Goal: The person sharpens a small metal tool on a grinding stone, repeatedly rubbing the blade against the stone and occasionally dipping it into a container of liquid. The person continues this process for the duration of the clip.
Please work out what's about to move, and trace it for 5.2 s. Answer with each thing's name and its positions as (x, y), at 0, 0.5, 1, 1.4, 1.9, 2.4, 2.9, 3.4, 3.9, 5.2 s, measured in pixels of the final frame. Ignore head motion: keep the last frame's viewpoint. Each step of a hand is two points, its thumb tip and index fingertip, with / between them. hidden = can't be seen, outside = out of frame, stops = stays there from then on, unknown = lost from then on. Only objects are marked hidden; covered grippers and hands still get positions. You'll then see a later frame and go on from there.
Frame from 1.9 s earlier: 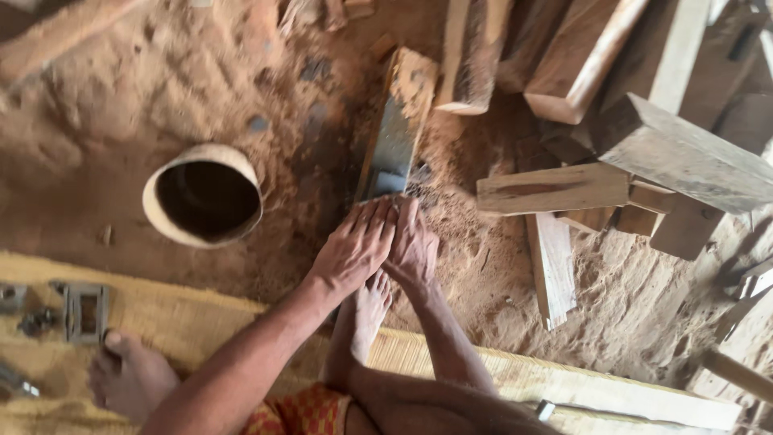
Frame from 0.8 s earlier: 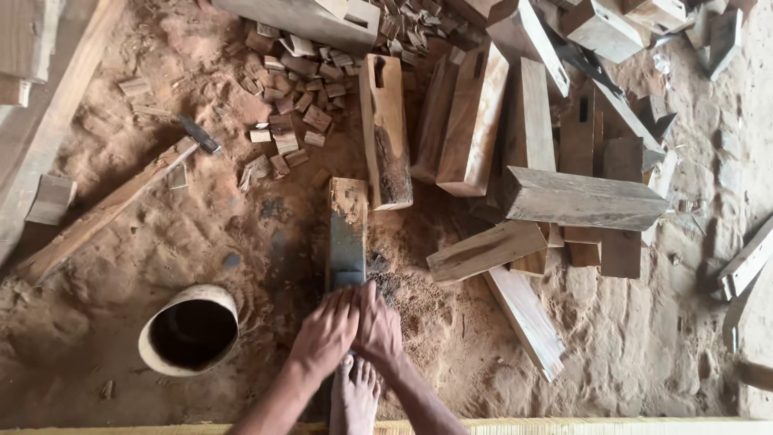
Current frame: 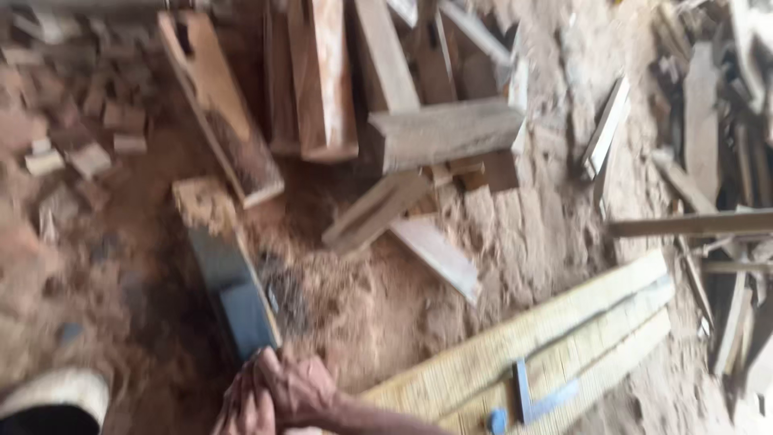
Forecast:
left hand: (258, 362)/(253, 335) (269, 368)/(257, 336) (263, 375)/(255, 340) (271, 376)/(259, 341) (276, 374)/(264, 340) (276, 368)/(256, 339) (257, 337)/(249, 314) (272, 348)/(261, 323) (274, 363)/(256, 332) (261, 326)/(252, 292)
right hand: (250, 377)/(254, 354) (255, 380)/(254, 342) (256, 374)/(255, 336) (262, 377)/(253, 340) (267, 370)/(263, 329) (257, 369)/(254, 337) (249, 346)/(256, 323) (246, 345)/(248, 311) (250, 363)/(248, 328) (246, 318)/(263, 287)

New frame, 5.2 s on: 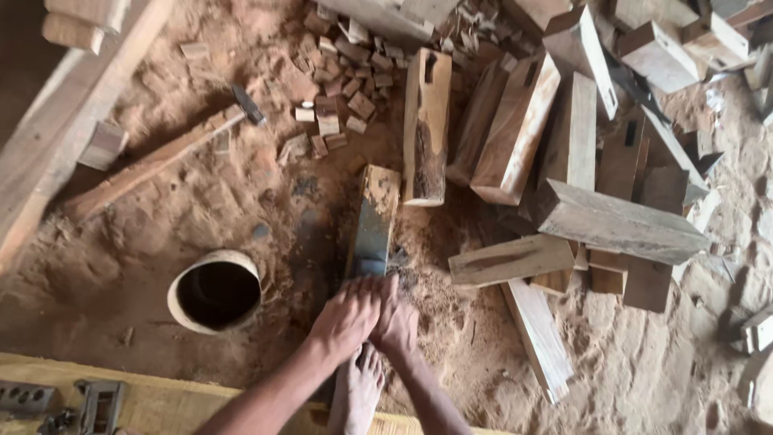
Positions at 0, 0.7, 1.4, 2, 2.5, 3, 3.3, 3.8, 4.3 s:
small metal blade in sharpening holder: (370, 280) (374, 273) (379, 265) hidden hidden hidden (372, 280) (378, 280) (387, 266)
left hand: (366, 308)/(375, 277) (367, 325)/(371, 300) (372, 293)/(375, 272) (382, 313)/(386, 275) (369, 318)/(380, 287) (368, 312)/(379, 282) (369, 306)/(383, 276) (376, 291)/(382, 273) (382, 290)/(386, 278)
right hand: (359, 295)/(381, 278) (347, 311)/(369, 276) (359, 284)/(389, 253) (362, 289)/(379, 255) (359, 307)/(377, 284) (356, 301)/(375, 282) (357, 294)/(385, 274) (359, 294)/(384, 276) (375, 287)/(387, 269)

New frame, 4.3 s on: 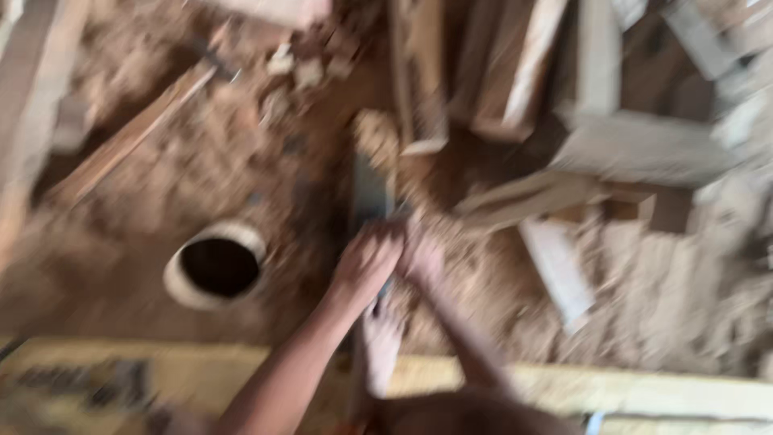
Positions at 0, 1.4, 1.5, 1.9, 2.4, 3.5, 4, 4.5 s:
small metal blade in sharpening holder: (393, 219) (391, 232) (391, 233) hidden hidden (387, 268) (396, 272) (371, 283)
left hand: (389, 245)/(392, 232) (386, 278)/(390, 253) (391, 249)/(397, 227) (393, 269)/(396, 246) (370, 291)/(378, 270) (369, 286)/(353, 252) (362, 278)/(363, 234) (354, 275)/(366, 264)
right hand: (383, 241)/(394, 221) (374, 269)/(388, 240) (382, 238)/(402, 226) (383, 267)/(398, 244) (359, 293)/(383, 256) (383, 280)/(399, 256) (396, 293)/(402, 257) (401, 286)/(358, 272)

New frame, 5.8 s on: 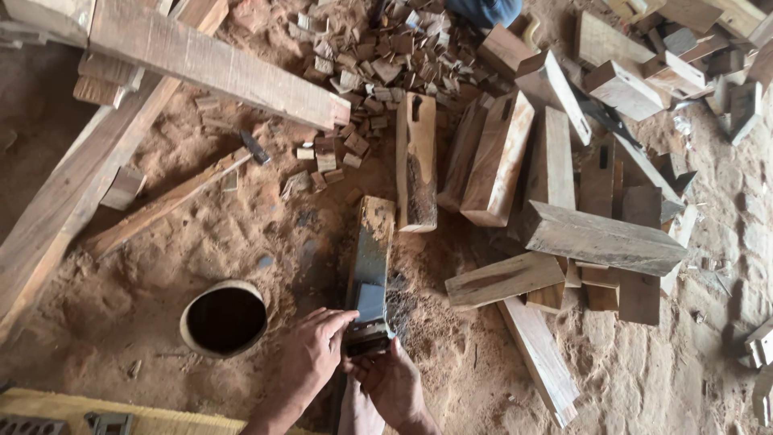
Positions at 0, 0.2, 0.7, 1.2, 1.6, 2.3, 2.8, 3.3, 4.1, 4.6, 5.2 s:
small metal blade in sharpening holder: (367, 337) (365, 338) (360, 339) (357, 339) (359, 337) (385, 334) (389, 333) (390, 331) (366, 336) (329, 347) (345, 339)
left hand: (343, 325)/(352, 312) (341, 330)/(351, 316) (338, 331)/(349, 317) (336, 332)/(348, 318) (337, 330)/(348, 317) (361, 326)/(364, 308) (369, 336)/(376, 317) (372, 334)/(379, 311) (354, 327)/(365, 308) (319, 322)/(330, 315) (320, 311)/(320, 288)
right hand: (400, 336)/(361, 336) (395, 338)/(360, 339) (388, 344)/(361, 336) (382, 346)/(358, 332) (382, 344)/(358, 330) (421, 334)/(377, 325) (417, 332)/(378, 321) (419, 332)/(378, 323) (380, 347)/(359, 325) (336, 360)/(328, 336) (361, 355)/(348, 333)

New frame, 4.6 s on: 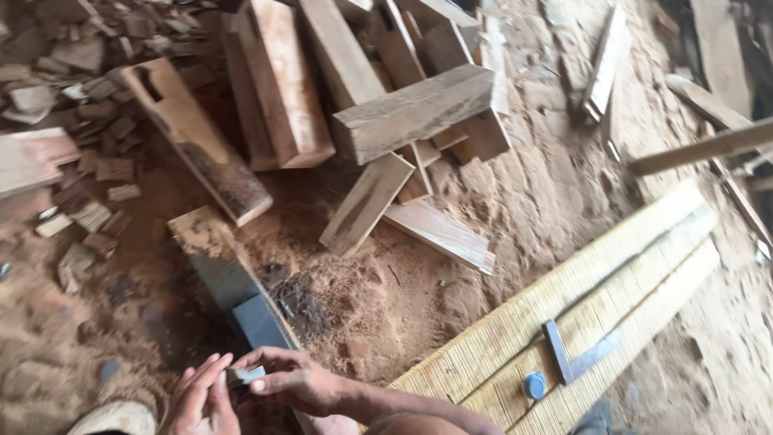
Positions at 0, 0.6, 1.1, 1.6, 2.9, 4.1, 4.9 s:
small metal blade in sharpening holder: (245, 378) (252, 363) (268, 341) (280, 344) (320, 312) (312, 317) (302, 318)
left hand: (220, 365)/(224, 351) (188, 374)/(167, 355) outside/(119, 432) outside/(142, 431) (297, 351)/(279, 299) (287, 320)/(283, 328) (305, 313)/(282, 320)
right hand: (257, 386)/(238, 369) (275, 365)/(255, 352) (295, 335)/(274, 327) (302, 342)/(281, 330) (349, 317)/(320, 307) (341, 297)/(310, 307) (329, 310)/(305, 315)

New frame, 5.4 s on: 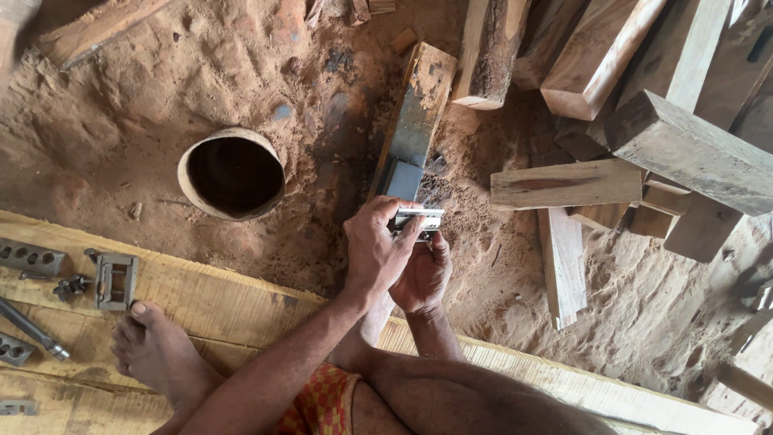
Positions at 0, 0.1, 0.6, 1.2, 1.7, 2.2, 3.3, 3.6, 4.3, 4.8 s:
small metal blade in sharpening holder: (417, 222) (418, 223) (418, 223) (421, 226) (412, 228) (406, 203) stops
left hand: (420, 220)/(411, 210) (418, 218)/(411, 207) (414, 216)/(412, 206) (412, 213)/(420, 205) (394, 214)/(405, 194) (402, 244)/(417, 211) (393, 229)/(409, 203) (391, 229)/(408, 203) stops
right hand: (438, 236)/(418, 220) (439, 236)/(418, 219) (441, 234)/(412, 218) (442, 239)/(415, 218) (419, 246)/(413, 219) (405, 226)/(419, 195) (413, 192)/(406, 197) (418, 191)/(404, 195) (405, 184)/(403, 190) (419, 179)/(412, 186)

